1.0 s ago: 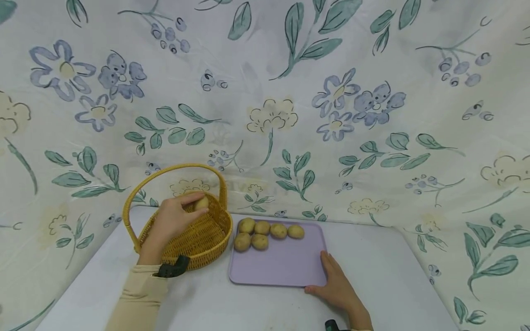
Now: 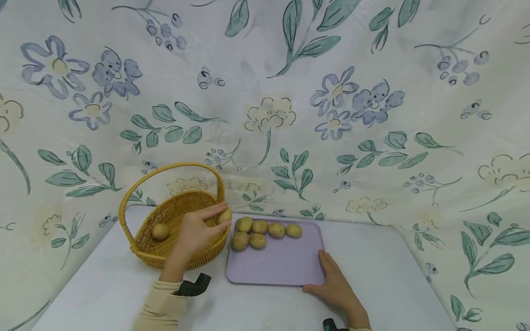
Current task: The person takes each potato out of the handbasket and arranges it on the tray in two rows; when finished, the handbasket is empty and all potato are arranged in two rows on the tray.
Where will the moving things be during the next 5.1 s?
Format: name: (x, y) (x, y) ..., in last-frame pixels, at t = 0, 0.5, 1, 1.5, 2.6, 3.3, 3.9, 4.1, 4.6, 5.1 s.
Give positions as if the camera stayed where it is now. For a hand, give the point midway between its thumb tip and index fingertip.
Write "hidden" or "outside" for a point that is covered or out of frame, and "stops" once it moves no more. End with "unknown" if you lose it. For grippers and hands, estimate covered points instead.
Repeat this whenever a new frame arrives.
oval yellow potato: (224, 216) (233, 220) (248, 226) (268, 234) (274, 243) stops
left hand: (224, 214) (233, 219) (249, 226) (269, 231) (276, 241) (276, 244) (277, 246) (277, 246) (279, 243) (258, 228)

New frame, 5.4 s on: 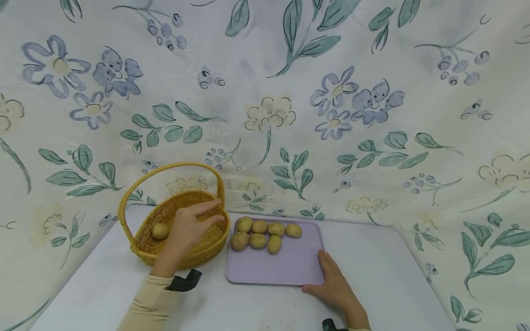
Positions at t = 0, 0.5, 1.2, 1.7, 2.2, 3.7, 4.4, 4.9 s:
left hand: (216, 211) (182, 202) (167, 209) (162, 217) (162, 220) (169, 229) (169, 228) (172, 216)

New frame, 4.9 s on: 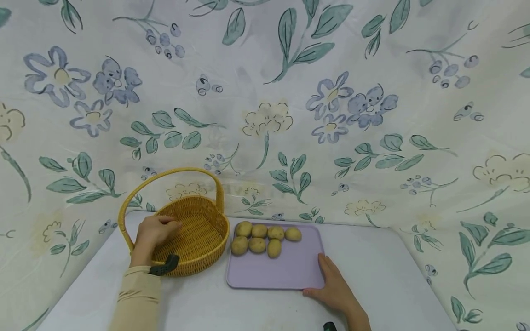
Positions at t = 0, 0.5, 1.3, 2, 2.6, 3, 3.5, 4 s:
yellow-brown potato: hidden (171, 218) (192, 216) (235, 224) (284, 239) (294, 241) (296, 245) (296, 247)
left hand: (171, 221) (174, 211) (195, 209) (240, 220) (287, 236) (292, 246) (297, 246) (297, 247)

